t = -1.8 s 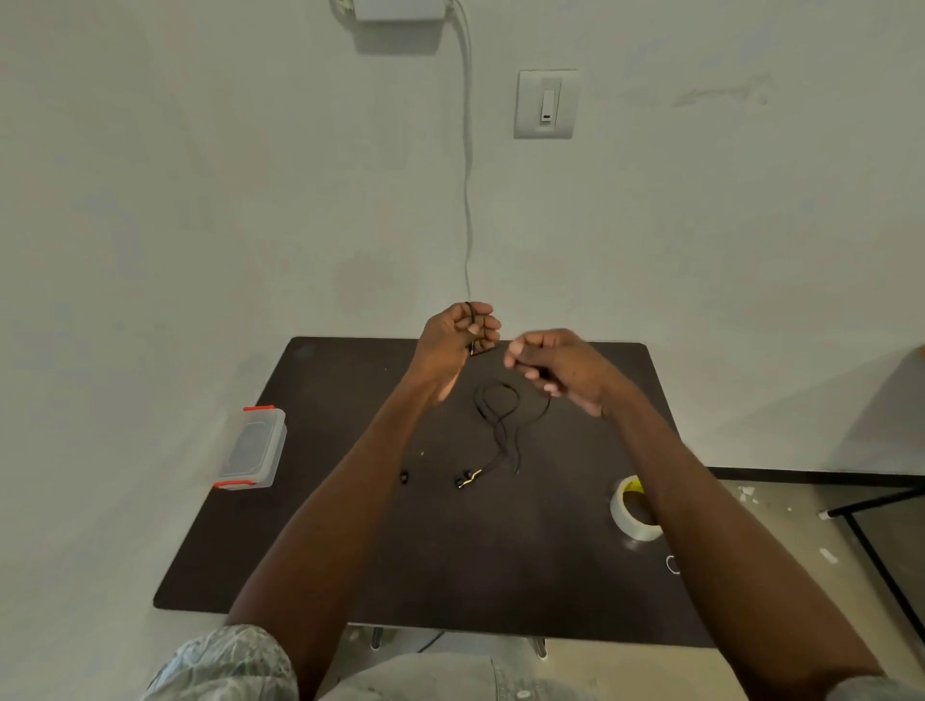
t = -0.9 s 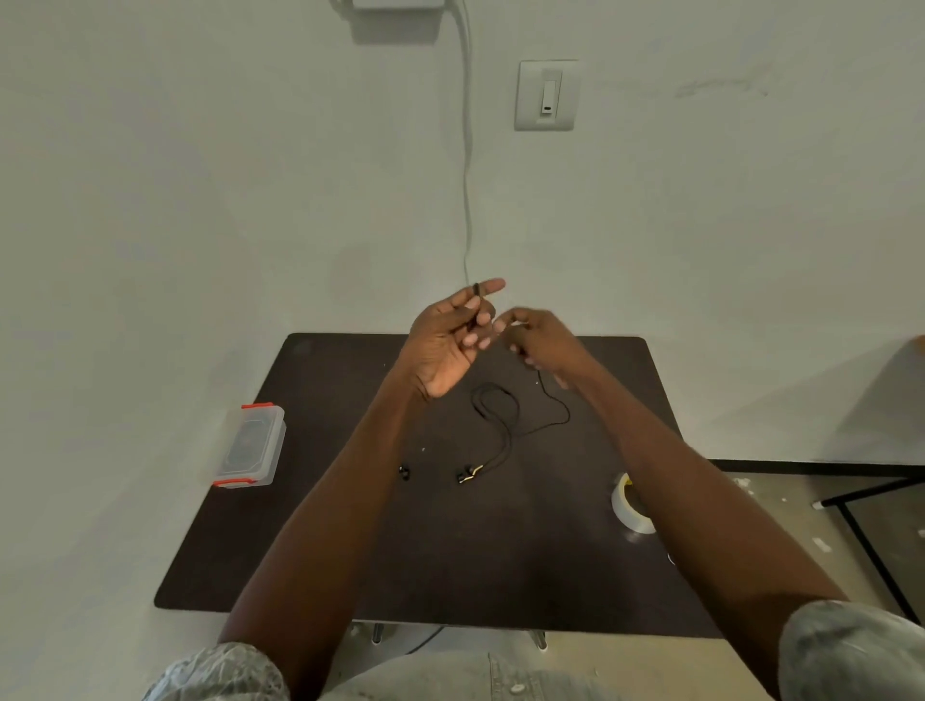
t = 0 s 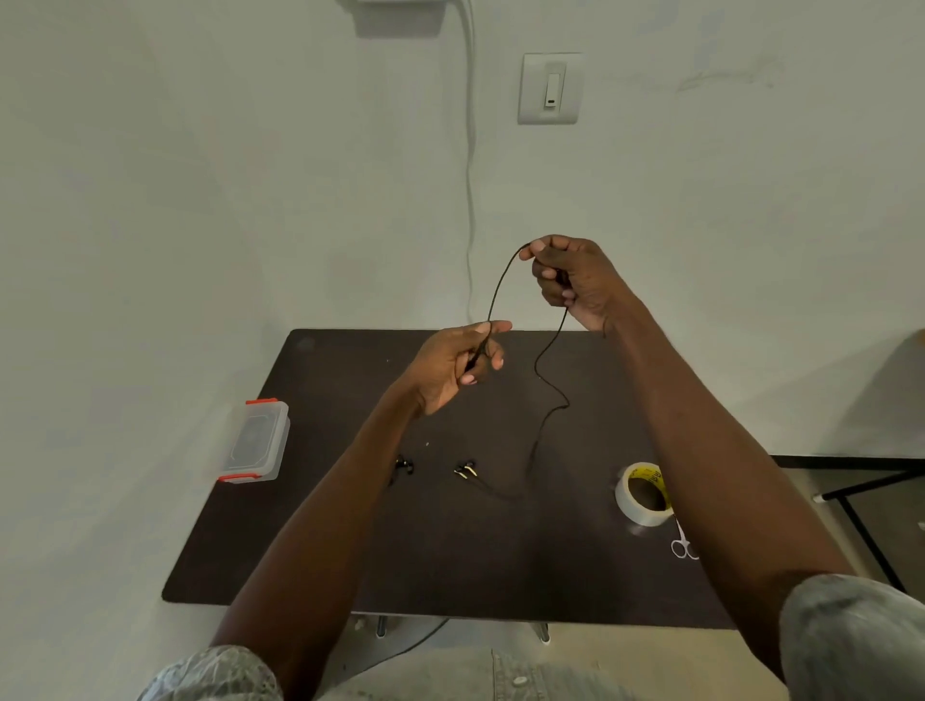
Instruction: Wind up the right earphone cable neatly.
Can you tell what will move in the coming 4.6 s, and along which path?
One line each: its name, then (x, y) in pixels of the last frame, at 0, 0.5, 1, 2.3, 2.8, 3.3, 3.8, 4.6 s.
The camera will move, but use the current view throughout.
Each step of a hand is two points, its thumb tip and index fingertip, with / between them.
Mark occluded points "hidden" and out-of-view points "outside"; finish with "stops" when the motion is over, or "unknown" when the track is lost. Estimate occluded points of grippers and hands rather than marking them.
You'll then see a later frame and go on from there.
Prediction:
black wired earphones with gold earbuds: (513, 340) (488, 357) (496, 339) (504, 337) (470, 329) (488, 341) (484, 326) (477, 374)
left hand: (484, 331)/(505, 330) (463, 296)/(469, 276) (482, 349)/(504, 328) (493, 334)/(517, 334) (454, 288)/(462, 267) (481, 339)/(501, 331) (475, 318)/(503, 312) (485, 361)/(505, 379)
right hand: (535, 246)/(524, 261) (485, 358)/(481, 373) (522, 281)/(510, 301) (522, 291)/(512, 310) (484, 359)/(480, 391) (503, 329)/(498, 342) (493, 325)/(491, 342) (498, 347)/(496, 357)

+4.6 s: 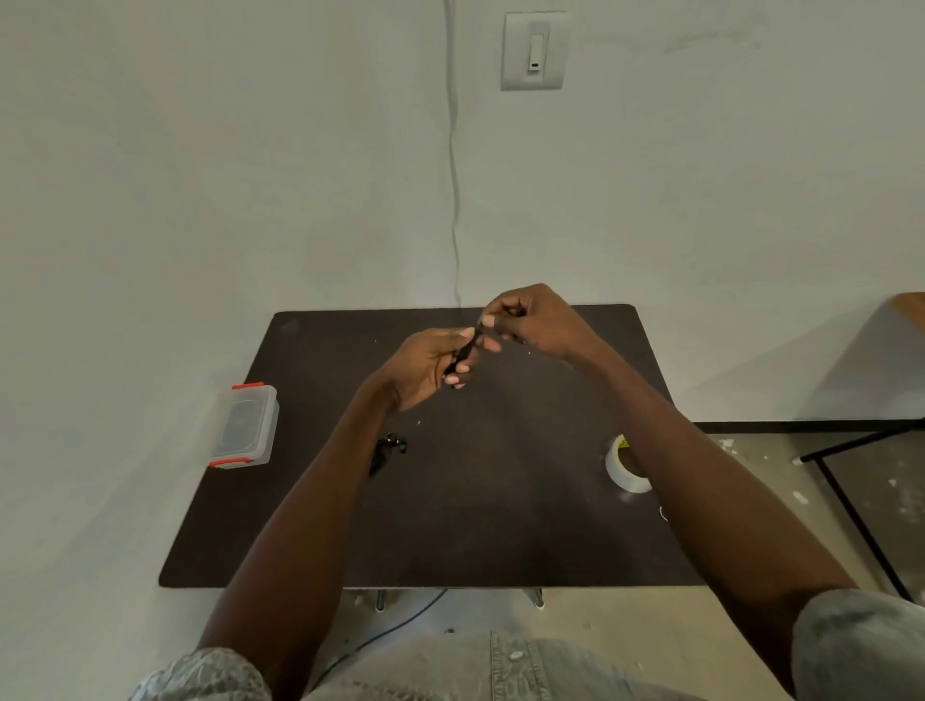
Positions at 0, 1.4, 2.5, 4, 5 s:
black wired earphones with gold earbuds: (467, 348) (469, 351) (478, 371) (480, 362) (478, 353)
left hand: (474, 335)/(495, 352) (484, 316)/(483, 334) (481, 345)/(477, 362) (474, 329)/(478, 336) (460, 326)/(470, 331)
right hand: (487, 320)/(485, 330) (485, 329)/(503, 355) (519, 330)/(512, 339) (492, 357)/(484, 350) (488, 329)/(480, 325)

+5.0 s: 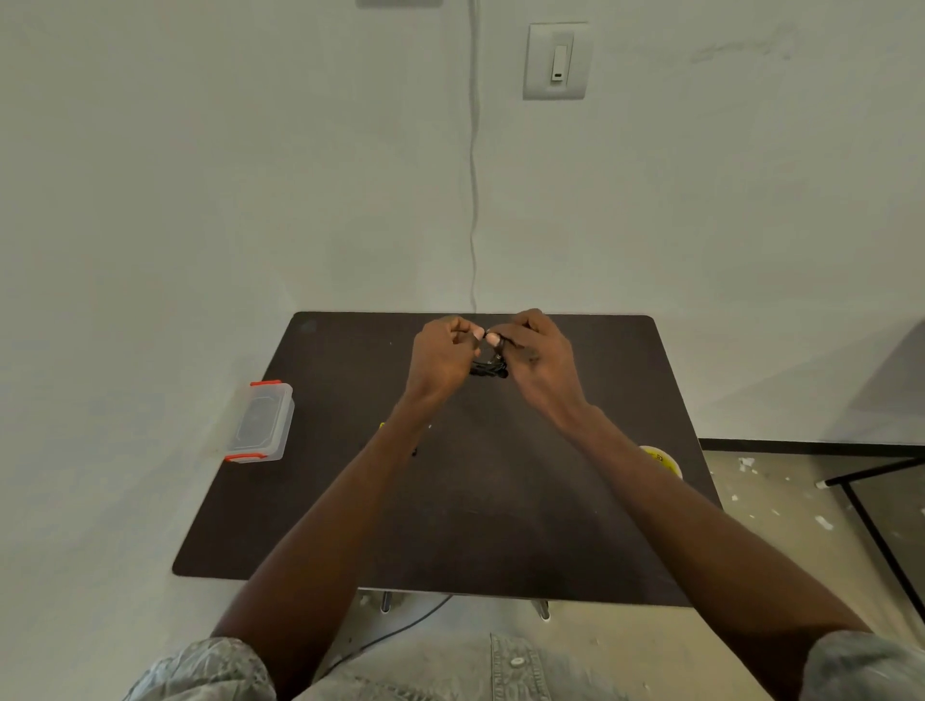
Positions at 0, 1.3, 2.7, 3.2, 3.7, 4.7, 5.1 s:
black wired earphones with gold earbuds: (488, 360) (486, 377) (492, 380) (491, 383) (492, 383) (486, 380) (483, 379)
left hand: (472, 332)/(482, 338) (469, 360)/(472, 366) (472, 364)/(481, 362) (485, 360)/(492, 362) (488, 359)/(491, 364) (489, 356)/(483, 365) (479, 353)/(478, 363)
right hand: (499, 337)/(492, 332) (529, 315)/(512, 342) (517, 366)/(512, 369) (508, 354)/(504, 359) (515, 366)/(502, 371) (497, 376)/(497, 362) (503, 365)/(495, 360)

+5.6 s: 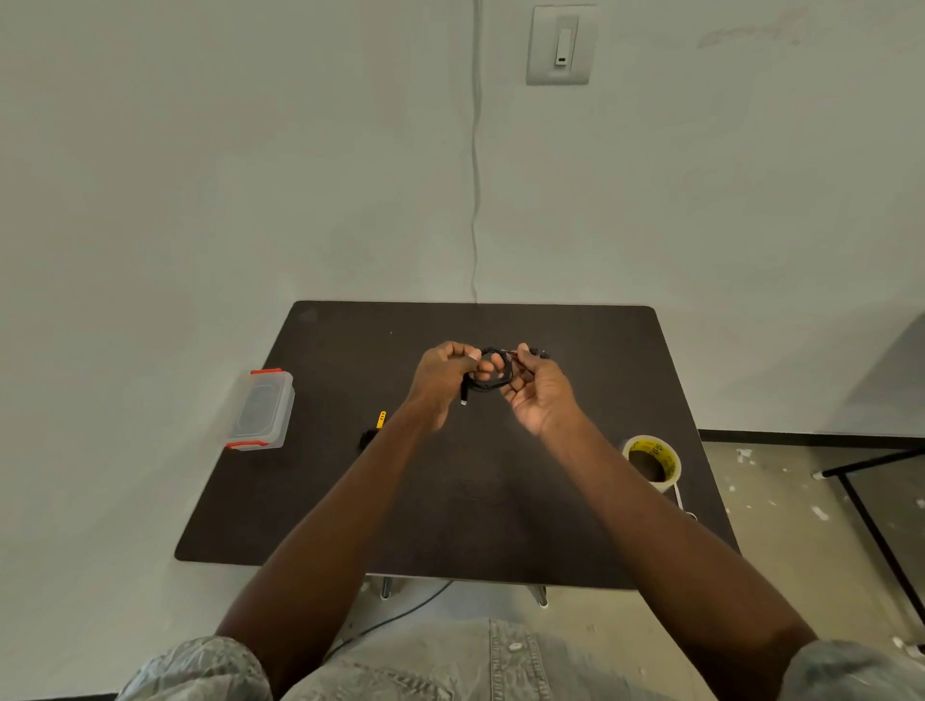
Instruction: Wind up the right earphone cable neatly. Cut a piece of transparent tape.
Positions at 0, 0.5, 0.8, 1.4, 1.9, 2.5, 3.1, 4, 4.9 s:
black wired earphones with gold earbuds: (488, 370) (485, 419) (483, 433) (495, 459) (492, 463) (500, 453) (481, 451) stops
roll of transparent tape with yellow core: (650, 463) (650, 463) (650, 463) (650, 463) (650, 463) (650, 463) (651, 467) (624, 436) (609, 432)
left hand: (477, 357)/(480, 357) (482, 394)/(486, 396) (482, 406)/(486, 410) (474, 446)/(476, 440) (467, 446)/(470, 449) (489, 437)/(487, 445) (617, 459)/(614, 472) (577, 418)/(594, 439) (583, 437)/(585, 441)
right hand: (515, 350)/(511, 353) (506, 404)/(506, 397) (497, 409)/(490, 424) (509, 437)/(506, 439) (504, 440)/(507, 431) (539, 434)/(533, 431) (684, 453)/(709, 461) (648, 447)/(658, 441) (632, 443)/(641, 440)

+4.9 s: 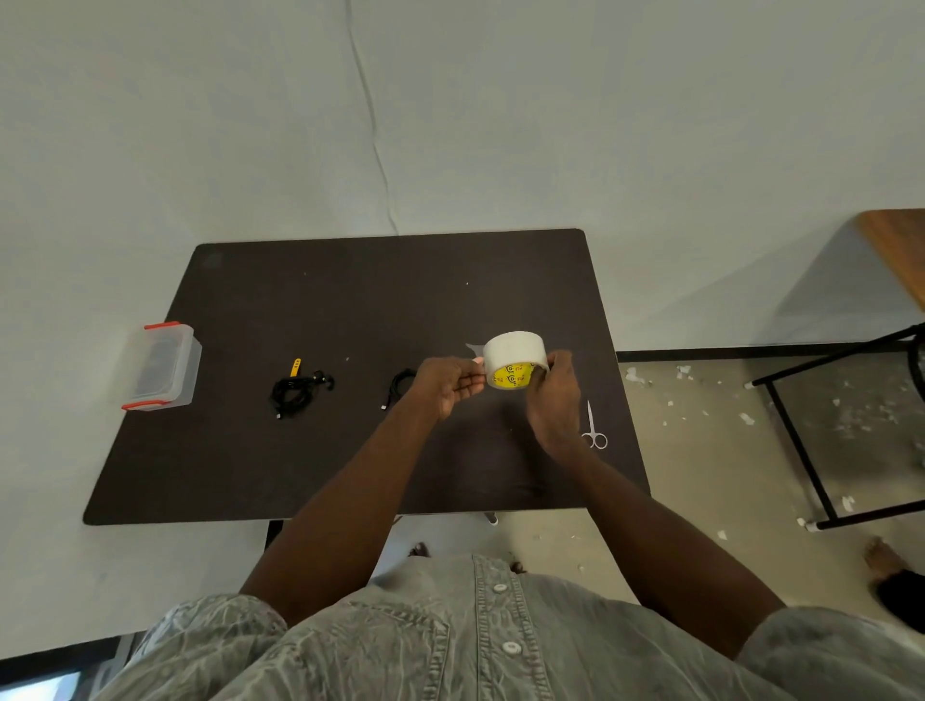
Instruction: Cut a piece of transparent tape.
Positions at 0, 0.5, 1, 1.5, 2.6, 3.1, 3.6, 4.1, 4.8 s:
roll of transparent tape with yellow core: (515, 360) (523, 361) (529, 358) (531, 361) (552, 377) stops
left hand: (484, 367)/(485, 370) (493, 367)/(492, 369) (503, 373)/(497, 373) (501, 375)/(503, 376) (523, 383)/(528, 380) (523, 383)/(525, 381) (520, 381)/(519, 379) stops
right hand: (534, 370)/(543, 365) (540, 376)/(551, 362) (549, 372)/(559, 360) (556, 373)/(563, 358) (578, 385)/(581, 370) (583, 434)/(610, 425) (590, 439)/(608, 431) (585, 439)/(600, 429) (582, 432)/(581, 438)

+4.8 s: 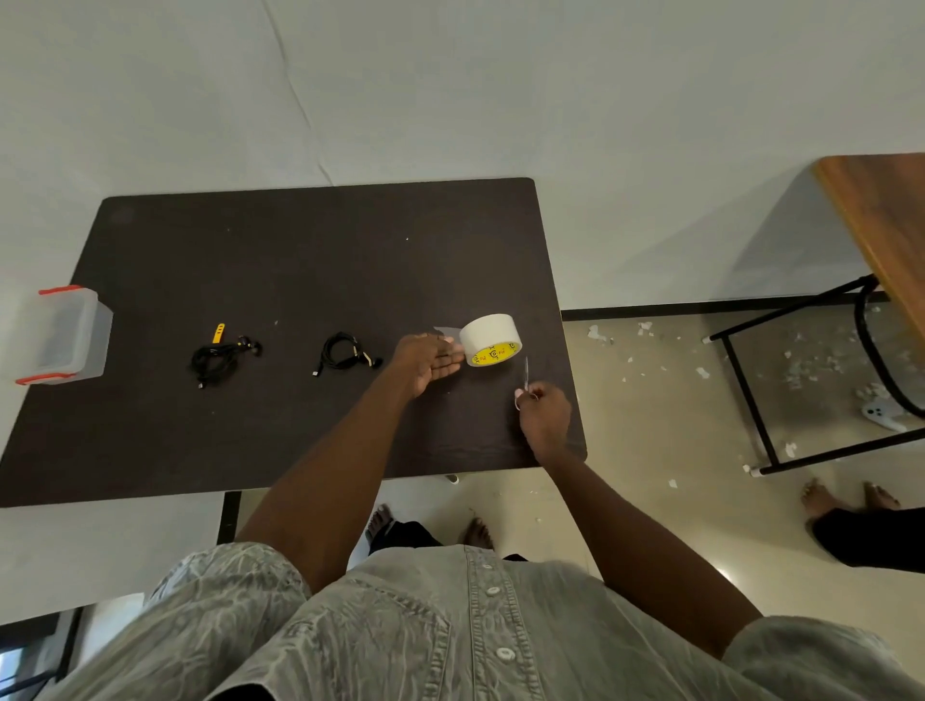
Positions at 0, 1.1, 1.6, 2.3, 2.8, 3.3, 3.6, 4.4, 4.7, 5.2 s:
small silver scissors: (525, 384) (457, 355) (454, 376) (462, 366) (464, 357) stops
right hand: (521, 393)/(521, 400) (461, 383)/(451, 371) (453, 400)/(452, 388) (457, 378)/(446, 390) (460, 368)/(449, 379) stops

